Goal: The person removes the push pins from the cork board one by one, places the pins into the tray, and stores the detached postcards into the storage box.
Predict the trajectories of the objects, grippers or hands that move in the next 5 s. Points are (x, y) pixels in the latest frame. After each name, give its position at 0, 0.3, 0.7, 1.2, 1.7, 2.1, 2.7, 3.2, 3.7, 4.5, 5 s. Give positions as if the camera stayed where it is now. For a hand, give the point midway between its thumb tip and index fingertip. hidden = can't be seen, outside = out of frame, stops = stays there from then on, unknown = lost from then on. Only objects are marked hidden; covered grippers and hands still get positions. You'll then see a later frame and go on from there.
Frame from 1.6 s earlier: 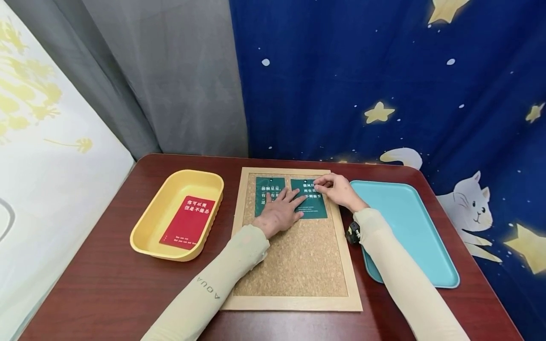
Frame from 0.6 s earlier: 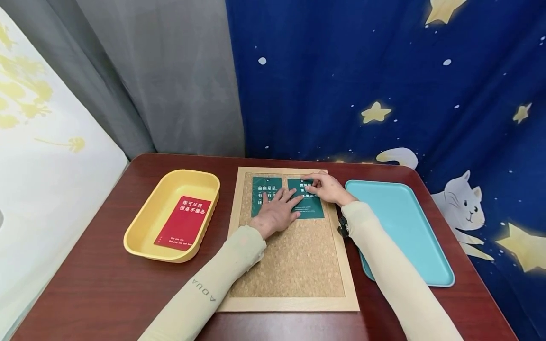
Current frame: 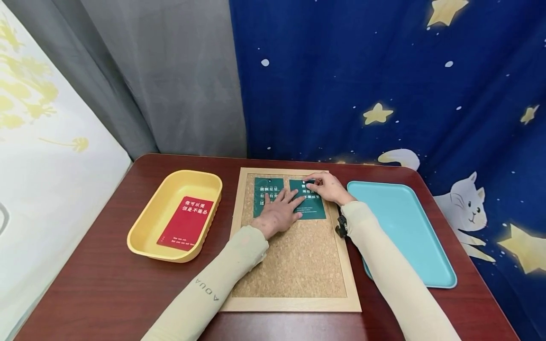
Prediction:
small dark push pin: (305, 182) (304, 182) (304, 181) (304, 181) (304, 181) (305, 181) (305, 182) (306, 181) (307, 181) (319, 179) (327, 182)
right hand: (301, 183) (300, 182) (299, 181) (299, 182) (300, 182) (300, 182) (300, 182) (301, 183) (304, 181) (315, 179) (323, 183)

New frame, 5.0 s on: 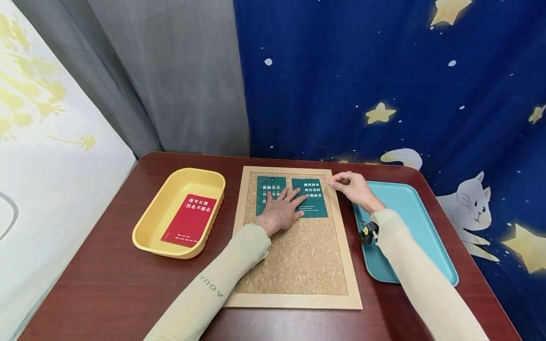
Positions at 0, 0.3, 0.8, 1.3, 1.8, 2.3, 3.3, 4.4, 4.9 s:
small dark push pin: (328, 182) (334, 184) (345, 187) (354, 190) (358, 195) (358, 197) hidden hidden hidden
right hand: (325, 182) (331, 184) (341, 187) (350, 190) (354, 195) (355, 196) (327, 196) unknown

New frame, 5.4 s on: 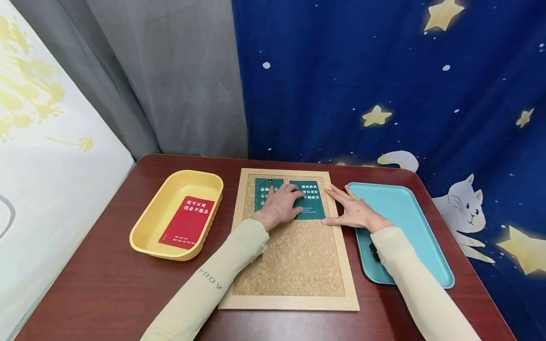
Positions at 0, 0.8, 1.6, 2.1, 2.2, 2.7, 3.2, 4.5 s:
green postcard with white text: (307, 200) (307, 200) (307, 200) (306, 199) (306, 199) (307, 198) (310, 194) (296, 189)
left hand: (299, 201) (290, 188) (289, 187) (290, 188) (290, 188) (292, 188) (296, 182) (283, 172)

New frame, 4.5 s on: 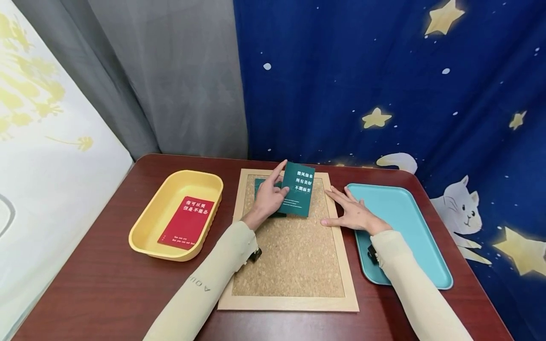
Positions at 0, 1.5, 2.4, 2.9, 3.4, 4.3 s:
green postcard with white text: (296, 189) (275, 187) (259, 184) (252, 185) (239, 186) (214, 185)
left hand: (283, 173) (260, 171) (240, 168) (233, 168) (221, 170) (194, 172)

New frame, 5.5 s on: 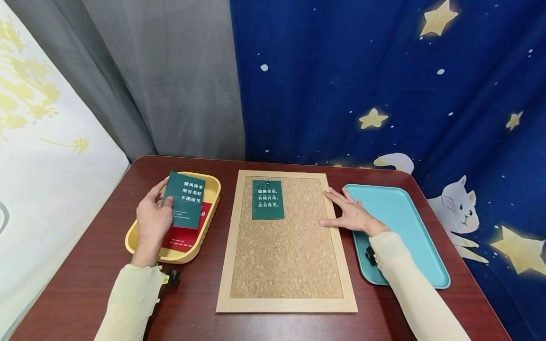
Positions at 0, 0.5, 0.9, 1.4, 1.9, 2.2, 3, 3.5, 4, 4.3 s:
green postcard with white text: (183, 200) (183, 207) (183, 214) (184, 216) stops
left hand: (162, 186) (162, 193) (166, 199) (167, 206) (168, 207) (169, 208) (181, 193) (205, 190) (228, 193) (230, 194)

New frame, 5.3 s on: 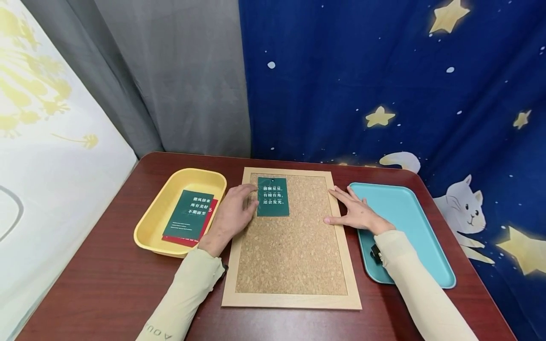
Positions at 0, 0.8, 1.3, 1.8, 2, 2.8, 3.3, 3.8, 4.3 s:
left hand: (252, 196) (255, 197) (257, 199) (261, 201) stops
right hand: (323, 204) (323, 200) (319, 189) (307, 190) (305, 190) (297, 190) (290, 188) (285, 187) (280, 184)

